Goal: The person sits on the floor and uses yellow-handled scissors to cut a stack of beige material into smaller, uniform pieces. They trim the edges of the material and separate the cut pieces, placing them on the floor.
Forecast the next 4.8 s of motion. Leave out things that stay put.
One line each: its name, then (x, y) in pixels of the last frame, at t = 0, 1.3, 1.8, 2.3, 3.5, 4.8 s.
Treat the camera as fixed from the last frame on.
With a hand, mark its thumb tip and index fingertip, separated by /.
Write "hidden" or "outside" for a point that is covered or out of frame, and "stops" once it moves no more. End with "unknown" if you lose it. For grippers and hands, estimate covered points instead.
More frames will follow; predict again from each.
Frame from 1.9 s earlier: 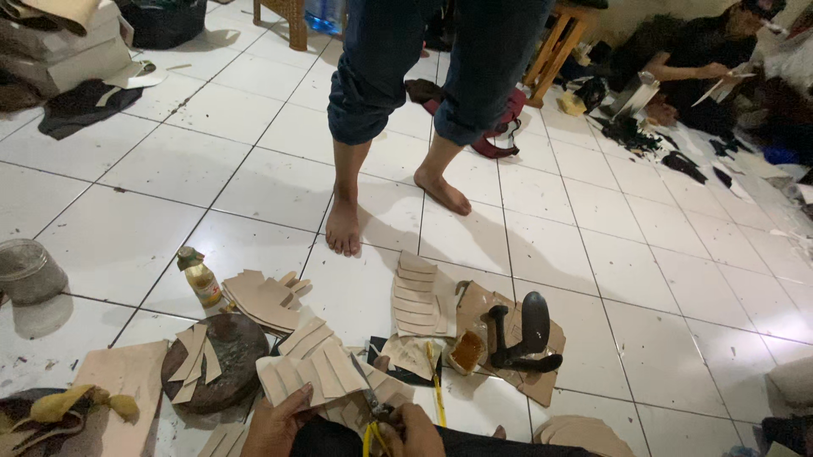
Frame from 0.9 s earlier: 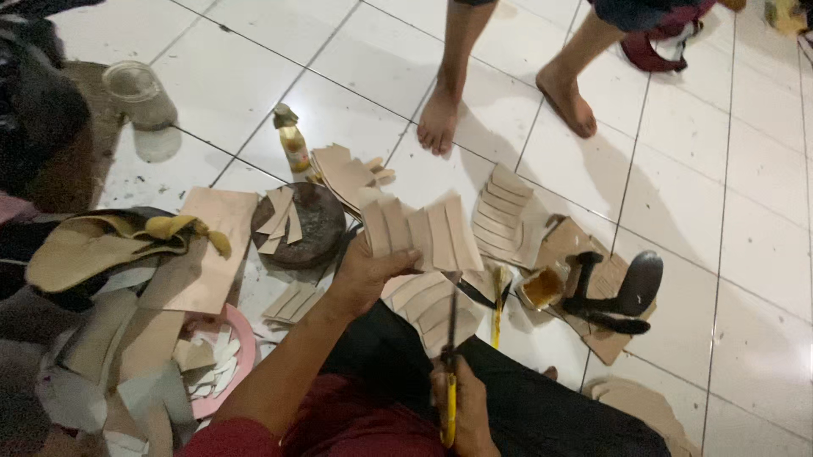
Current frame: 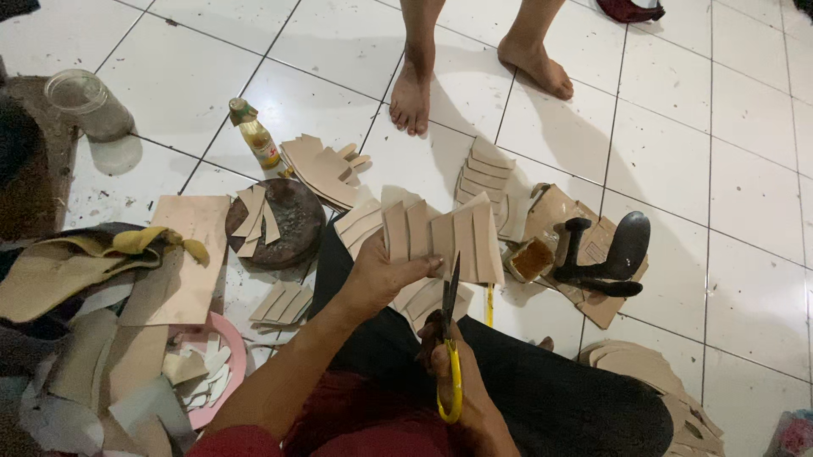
yellow-handled scissors: (448, 338) (459, 326) (422, 340) (407, 350) (467, 344) (482, 344)
short beige ribbed sheet: (438, 239) (447, 256) (396, 282) (325, 275) (286, 308) (286, 308)
small beige ribbed piece: hidden hidden hidden (406, 289) (406, 289) (419, 334)
left hand: (437, 259)/(434, 229) (449, 274)/(448, 261) (404, 291)/(400, 287) (333, 275)/(332, 262) (374, 285)/(365, 259) (418, 308)/(418, 299)
right hand: (438, 347)/(420, 339) (443, 329)/(429, 329) (413, 343)/(406, 367) (399, 358)/(395, 376) (463, 352)/(441, 367) (460, 347)/(450, 351)

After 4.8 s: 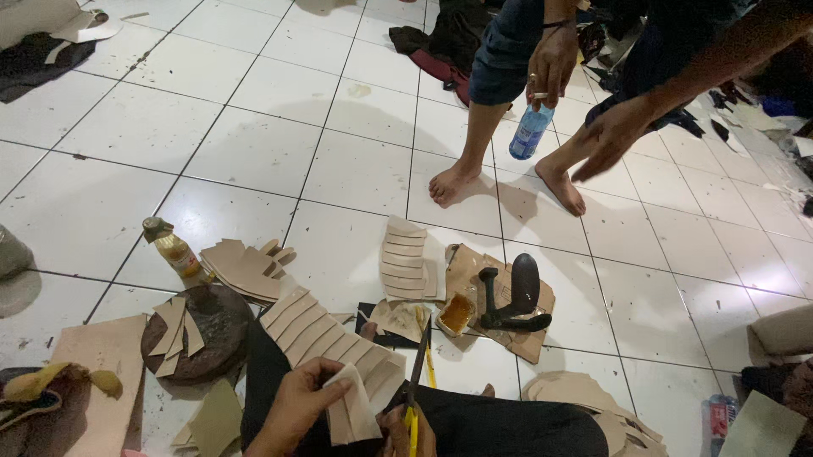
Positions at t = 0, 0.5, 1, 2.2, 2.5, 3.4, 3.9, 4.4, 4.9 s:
yellow-handled scissors: (412, 400) (403, 409) (407, 405) (378, 421) (377, 422) (389, 413) (418, 404) (451, 402) (440, 400)
small beige ribbed piece: (352, 406) (359, 422) (360, 409) (334, 331) (336, 334) (368, 356) (349, 352) (245, 368) hidden
left hand: (348, 380)/(348, 372) (362, 385)/(359, 393) (366, 394)/(361, 394) (335, 339)/(340, 320) (346, 345)/(344, 325) (375, 364)/(375, 354) (342, 345)/(355, 347) (239, 367)/(250, 359) (209, 394)/(218, 399)
right hand: (395, 410)/(387, 417) (368, 430)/(381, 425) (369, 426)/(387, 422) (378, 436)/(353, 440) (375, 441)/(357, 428) (383, 415)/(368, 417) (416, 406)/(396, 426) (451, 399)/(430, 416) (439, 400)/(422, 417)

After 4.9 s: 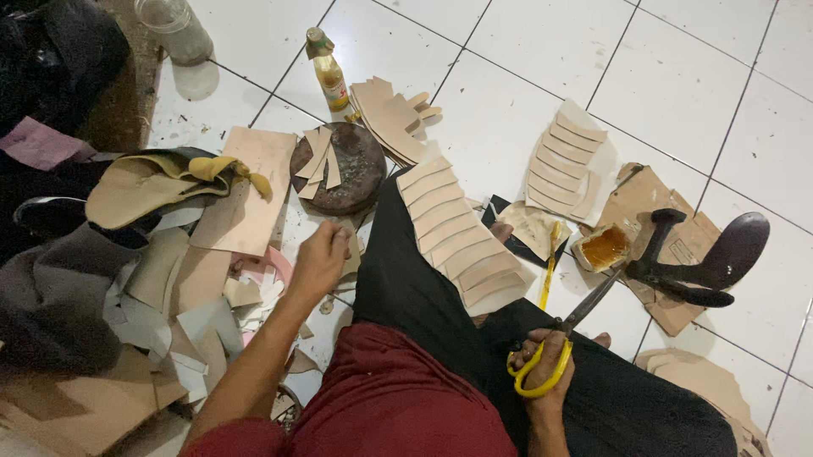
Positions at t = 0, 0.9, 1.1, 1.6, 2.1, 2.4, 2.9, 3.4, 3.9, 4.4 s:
yellow-handled scissors: (560, 333) (564, 334) (561, 333) (526, 331) (473, 327) (445, 319) (431, 311) (427, 320) (420, 305) (419, 292)
long beige ribbed strip: (457, 235) (455, 201) (442, 214) (439, 217) (436, 220) (434, 217) (434, 221) (426, 214) (424, 223) (424, 229)
left hand: (342, 232)/(348, 239) (392, 183)/(384, 177) (382, 212)/(374, 204) (387, 229)/(338, 173) (397, 235)/(391, 212) (396, 223)/(384, 202) (401, 239)/(399, 211) (392, 226)/(385, 196) (396, 241)/(392, 211) (397, 250)/(390, 220)
right hand: (561, 333)/(532, 337) (563, 335)/(533, 335) (558, 334)/(530, 335) (523, 337)/(498, 350) (495, 331)/(449, 361) (458, 321)/(423, 352) (435, 311)/(408, 338) (440, 319)/(407, 353) (421, 306)/(398, 331) (417, 292)/(396, 316)

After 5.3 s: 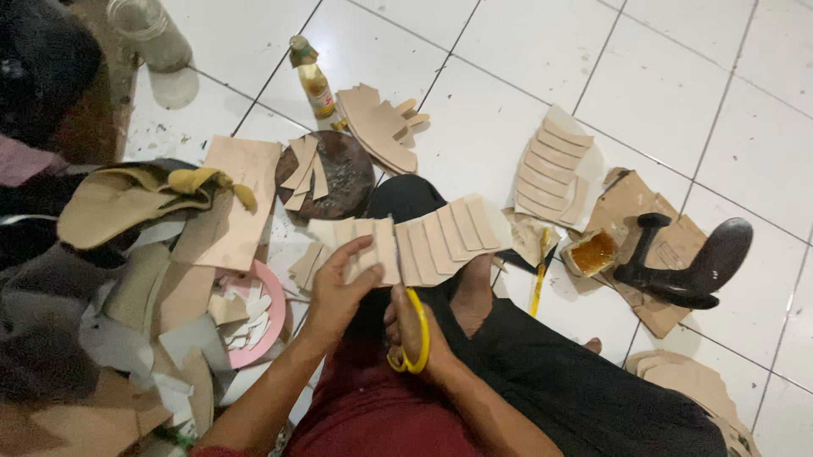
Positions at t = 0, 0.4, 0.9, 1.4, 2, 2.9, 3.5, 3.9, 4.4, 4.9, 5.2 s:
yellow-handled scissors: (404, 292) (464, 339) (520, 344) (512, 341) (490, 337) (482, 346) (472, 352) (466, 351) (467, 348) (447, 358) (525, 329)
long beige ribbed strip: (417, 249) (452, 242) (452, 242) (433, 242) (416, 245) (421, 232) (441, 258) (440, 268) (454, 282) (448, 278) (428, 274)
small beige ribbed piece: hidden (369, 194) (490, 136) stops
small beige ribbed piece: hidden hidden hidden hidden hidden hidden hidden hidden hidden (382, 312) (339, 302)
left hand: (386, 270)/(377, 240) (393, 212)/(386, 195) (405, 231)/(372, 197) (402, 249)/(396, 232) (390, 229)/(388, 218) (409, 243)/(424, 199) (430, 274)/(455, 220) (436, 275)/(463, 229) (446, 294)/(477, 241) (398, 299)/(428, 252) (360, 285)/(359, 259)
right hand: (394, 291)/(382, 321) (460, 344)/(440, 359) (522, 350)/(487, 362) (512, 346)/(480, 359) (489, 340)/(467, 358) (490, 360)/(456, 363) (471, 363)/(454, 375) (455, 365)/(445, 368) (461, 354)/(455, 374) (438, 361)/(445, 384) (523, 330)/(497, 348)

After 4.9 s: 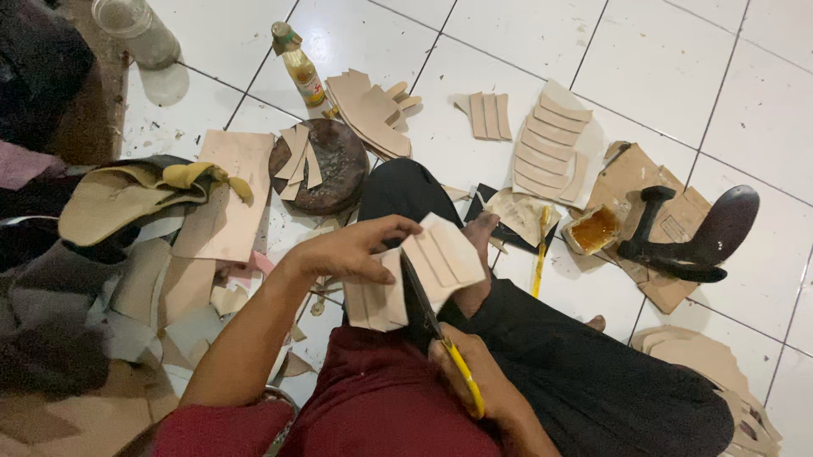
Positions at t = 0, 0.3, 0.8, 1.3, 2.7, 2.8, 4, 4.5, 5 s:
yellow-handled scissors: (442, 338) (525, 309) (576, 306) (572, 305) (520, 333) (511, 330) (528, 319) (618, 320) (606, 297)
long beige ribbed strip: (443, 259) (425, 256) (425, 256) (425, 256) (491, 228) (493, 234) (510, 264) (526, 103) (526, 103)
small beige ribbed piece: (376, 294) (334, 287) (456, 158) (477, 128) stops
left hand: (391, 281)/(421, 233) (354, 269)/(353, 244) (492, 108)/(482, 82) (408, 225)/(390, 205) (483, 225)/(476, 210) (486, 233)/(481, 217) (509, 253)/(503, 226) (468, 152)/(458, 132) (521, 175)/(501, 185)
right hand: (433, 341)/(441, 364) (523, 309)/(498, 328) (588, 309)/(556, 322) (583, 307)/(548, 317) (511, 343)/(489, 330) (498, 339)/(491, 329) (514, 320)/(503, 337) (617, 320)/(582, 328) (612, 300)/(577, 307)

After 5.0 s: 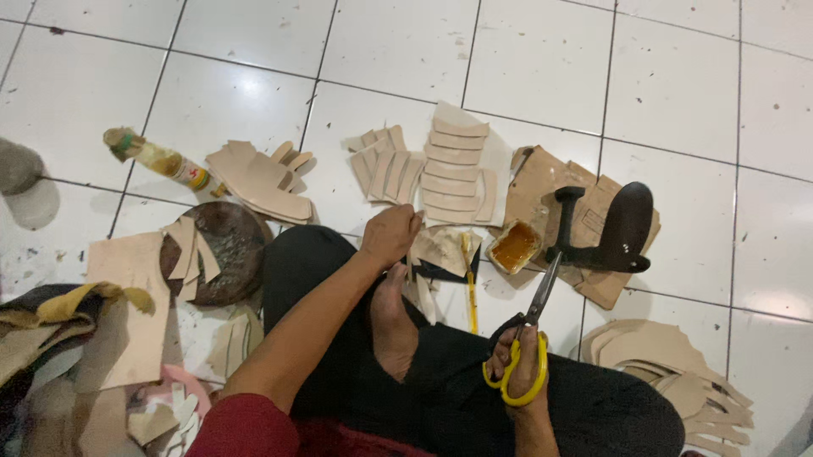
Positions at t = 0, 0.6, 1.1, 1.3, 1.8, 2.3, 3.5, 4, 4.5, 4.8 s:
yellow-handled scissors: (528, 325) (525, 317) (523, 315) (527, 319) (527, 362) (504, 395) (453, 425) (450, 431) (449, 431) (445, 440)
wide sheet with curved beige strips: (462, 169) (462, 169) (457, 153) (456, 197) (436, 331) (391, 328) (349, 283) (336, 289) (343, 286) (349, 277)
left hand: (421, 214)/(407, 226) (429, 187)/(415, 180) (446, 169)/(437, 160) (441, 238)/(442, 198) (405, 416)/(430, 350) (372, 364)/(377, 314) (330, 322)/(331, 276) (329, 320)/(326, 275) (327, 328)/(323, 270) (336, 328)/(338, 269)
right hand: (534, 328)/(505, 341) (529, 316)/(499, 333) (527, 313)/(498, 330) (532, 322)/(496, 330) (489, 375)/(505, 344) (481, 398)/(479, 398) (439, 443)/(428, 433) (433, 446)/(424, 441) (435, 450)/(424, 444) outside/(416, 427)

